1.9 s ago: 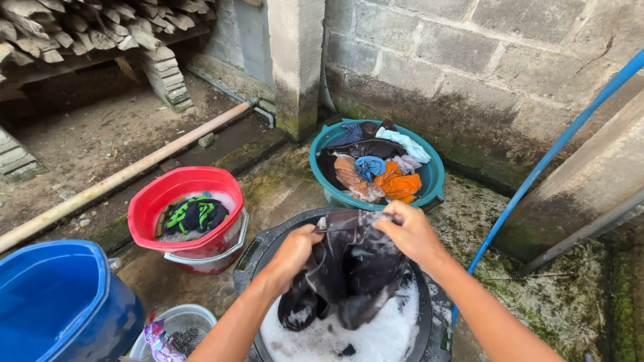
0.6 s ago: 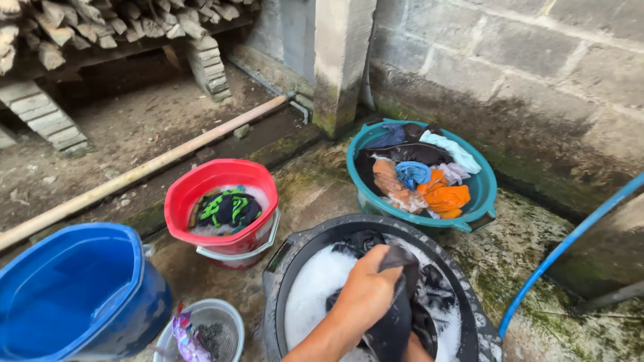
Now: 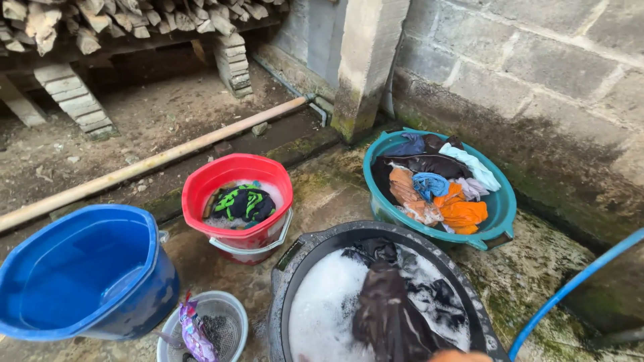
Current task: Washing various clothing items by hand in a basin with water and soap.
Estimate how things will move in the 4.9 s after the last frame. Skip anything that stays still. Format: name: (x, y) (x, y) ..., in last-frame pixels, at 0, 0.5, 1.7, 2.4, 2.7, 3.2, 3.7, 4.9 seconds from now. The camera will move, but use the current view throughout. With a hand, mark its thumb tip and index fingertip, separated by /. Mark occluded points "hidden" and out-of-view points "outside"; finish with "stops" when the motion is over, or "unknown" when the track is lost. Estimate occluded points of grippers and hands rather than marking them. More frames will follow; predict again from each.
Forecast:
dark brown-black garment: (390, 320) (401, 311) (402, 278) (409, 295) (402, 303) (458, 312) (430, 321) (502, 295)
left hand: outside (411, 266)/(417, 242) (350, 192)/(328, 193) (354, 216)/(339, 217) (319, 240)/(311, 233) (444, 296)/(425, 261) (431, 321)/(411, 305) (476, 241)/(516, 233)

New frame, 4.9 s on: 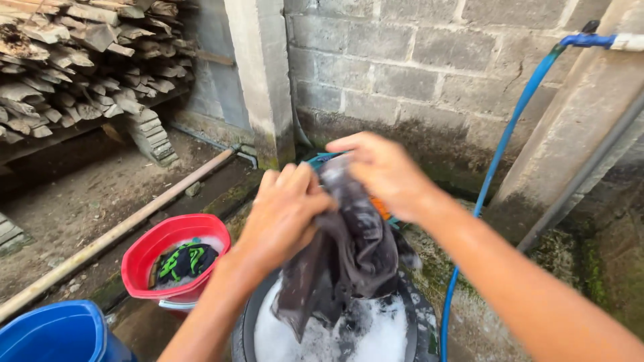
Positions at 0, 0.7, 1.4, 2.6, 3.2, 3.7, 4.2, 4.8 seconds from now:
dark brown-black garment: (337, 251) (340, 270) (314, 248) (330, 325) (334, 329) (340, 330) (334, 326) (360, 255)
small white scrub brush: hidden hidden hidden outside (350, 321) (356, 325) (364, 323) (374, 321)
left hand: (310, 223)/(328, 211) (312, 212)/(330, 221) (302, 216)/(301, 214) (285, 357)/(280, 342) (312, 348)/(273, 342) outside/(285, 352) outside (365, 210)/(361, 206)
right hand: (356, 172)/(338, 151) (327, 224)/(326, 198) (327, 357)/(325, 341) outside (345, 315)/(347, 297) (354, 320)/(355, 304) (359, 341)/(357, 331) (381, 303)/(372, 304)

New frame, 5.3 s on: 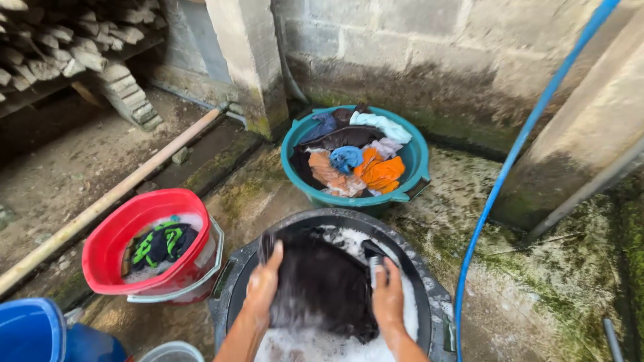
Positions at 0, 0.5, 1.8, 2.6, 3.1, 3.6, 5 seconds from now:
dark brown-black garment: (320, 287) (326, 309) (302, 312) (318, 296) (321, 299) (318, 296) (345, 298)
small white scrub brush: (376, 271) hidden hidden (265, 307) (266, 305) (266, 303) (398, 281)
left hand: (279, 246)/(279, 259) (291, 314)/(271, 325) (258, 306)/(248, 309) (255, 312)/(244, 309) (256, 316)/(244, 311) (256, 319)/(239, 312) (283, 329)/(305, 322)
right hand: (384, 270)/(386, 262) (367, 299)/(363, 280) (343, 288)/(349, 269) (271, 286)/(273, 292) (276, 281)/(281, 264) (277, 302)/(275, 290) (407, 265)/(396, 269)

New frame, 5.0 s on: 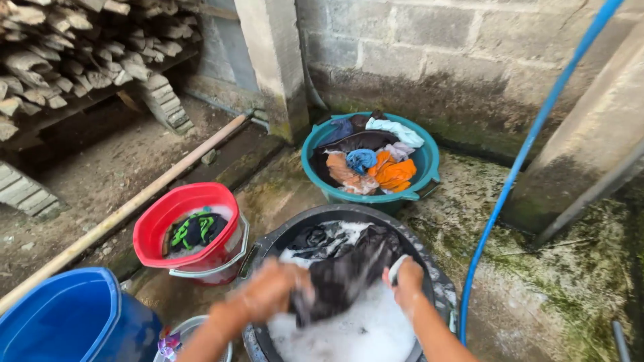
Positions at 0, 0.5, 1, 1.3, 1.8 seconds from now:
dark brown-black garment: (344, 274) (342, 299) (350, 304) (357, 300) (357, 295)
small white scrub brush: (397, 269) (366, 294) (331, 322) (308, 340) (301, 315)
left hand: (289, 299)/(308, 293) outside outside outside outside
right hand: (406, 255)/(396, 259) (352, 288)/(357, 296) (362, 293)/(362, 300) (320, 328)/(318, 326) (306, 304)/(307, 304)

